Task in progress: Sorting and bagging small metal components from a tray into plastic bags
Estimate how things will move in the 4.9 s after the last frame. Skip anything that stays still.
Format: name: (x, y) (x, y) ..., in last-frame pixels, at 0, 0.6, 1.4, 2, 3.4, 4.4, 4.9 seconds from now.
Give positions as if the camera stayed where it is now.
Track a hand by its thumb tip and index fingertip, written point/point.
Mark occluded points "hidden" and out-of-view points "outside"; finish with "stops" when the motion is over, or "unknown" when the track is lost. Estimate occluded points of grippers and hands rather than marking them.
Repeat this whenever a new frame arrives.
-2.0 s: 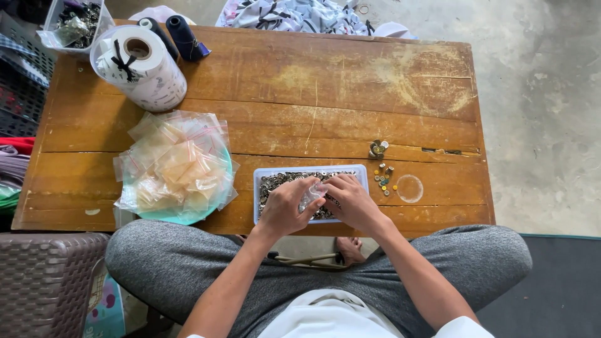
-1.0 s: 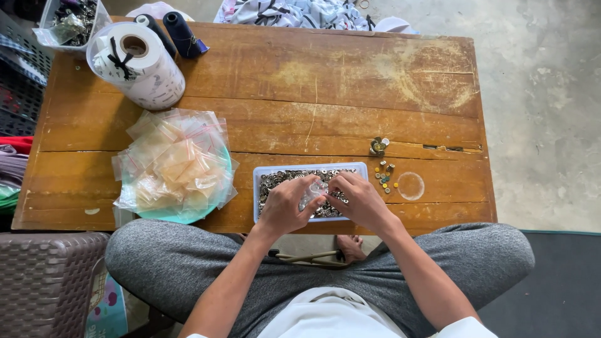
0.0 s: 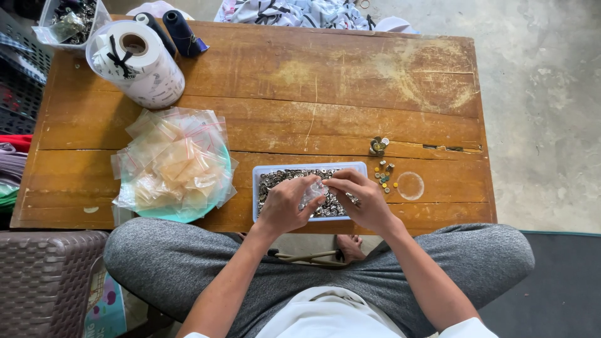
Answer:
right hand: (332, 187)/(323, 184) (335, 184)/(328, 179) (332, 189)/(326, 184) (326, 192)/(322, 188) (329, 193)/(327, 183) (373, 163)/(371, 153) unknown

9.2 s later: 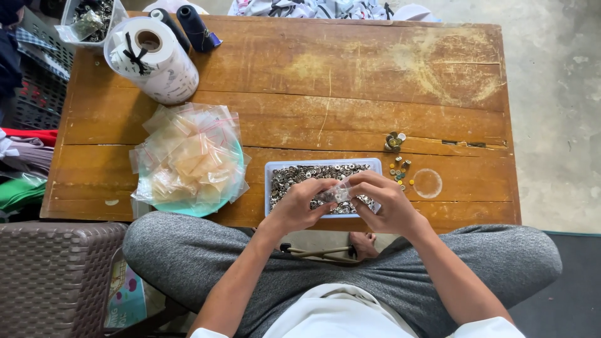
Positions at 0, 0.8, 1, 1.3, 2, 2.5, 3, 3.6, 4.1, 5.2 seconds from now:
small clear plastic zip bag: (335, 193) (334, 193) (335, 192) (333, 193) (332, 196) (332, 197) (333, 195) (336, 197) (324, 196) (316, 189)
left hand: (339, 205)/(343, 182) (333, 203)/(336, 188) (336, 202)/(339, 189) (338, 204)/(337, 194) (339, 209)/(338, 196) (340, 210)/(340, 197) (338, 211)/(338, 201) (342, 212)/(341, 197) (343, 207)/(338, 181) (331, 194)/(328, 172)
right hand: (351, 198)/(349, 200) (351, 195)/(347, 197) (348, 196)/(344, 196) (347, 197)/(343, 196) (346, 200)/(343, 200) (346, 200)/(342, 200) (349, 195)/(346, 194) (350, 195)/(344, 196) (336, 201)/(326, 193) (336, 192)/(331, 186)

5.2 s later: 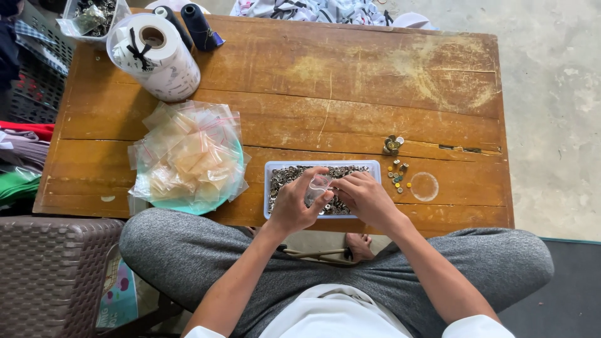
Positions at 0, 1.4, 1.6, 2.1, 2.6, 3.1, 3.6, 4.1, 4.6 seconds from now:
small clear plastic zip bag: (317, 189) (320, 190) (320, 190) (320, 189) (322, 190) (323, 192) (330, 192) (325, 200) (333, 244)
left hand: (332, 195)/(329, 173) (335, 196)/(332, 173) (335, 197)/(333, 173) (335, 195)/(332, 172) (335, 195)/(333, 172) (336, 199)/(333, 176) (342, 201)/(337, 178) (340, 206)/(332, 186) (345, 248)/(338, 231)
right hand: (336, 193)/(331, 187) (343, 189)/(339, 185) (343, 189)/(340, 184) (338, 194)/(336, 190) (342, 192)/(338, 190) (342, 189)/(339, 185) (347, 184)/(340, 178) (341, 203)/(337, 190) (356, 235)/(348, 232)

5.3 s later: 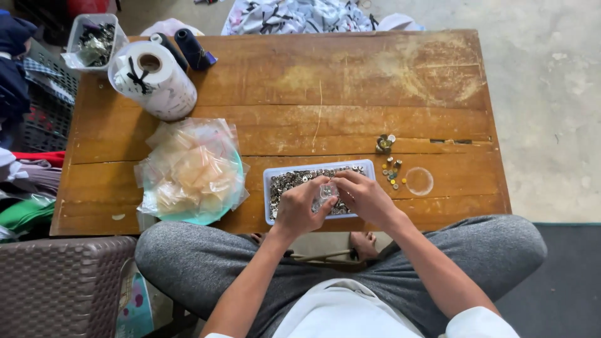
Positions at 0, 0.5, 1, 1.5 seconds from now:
right hand: (340, 188)/(333, 184) (345, 180)/(335, 177) (340, 182)/(333, 181) (330, 200)/(327, 189)

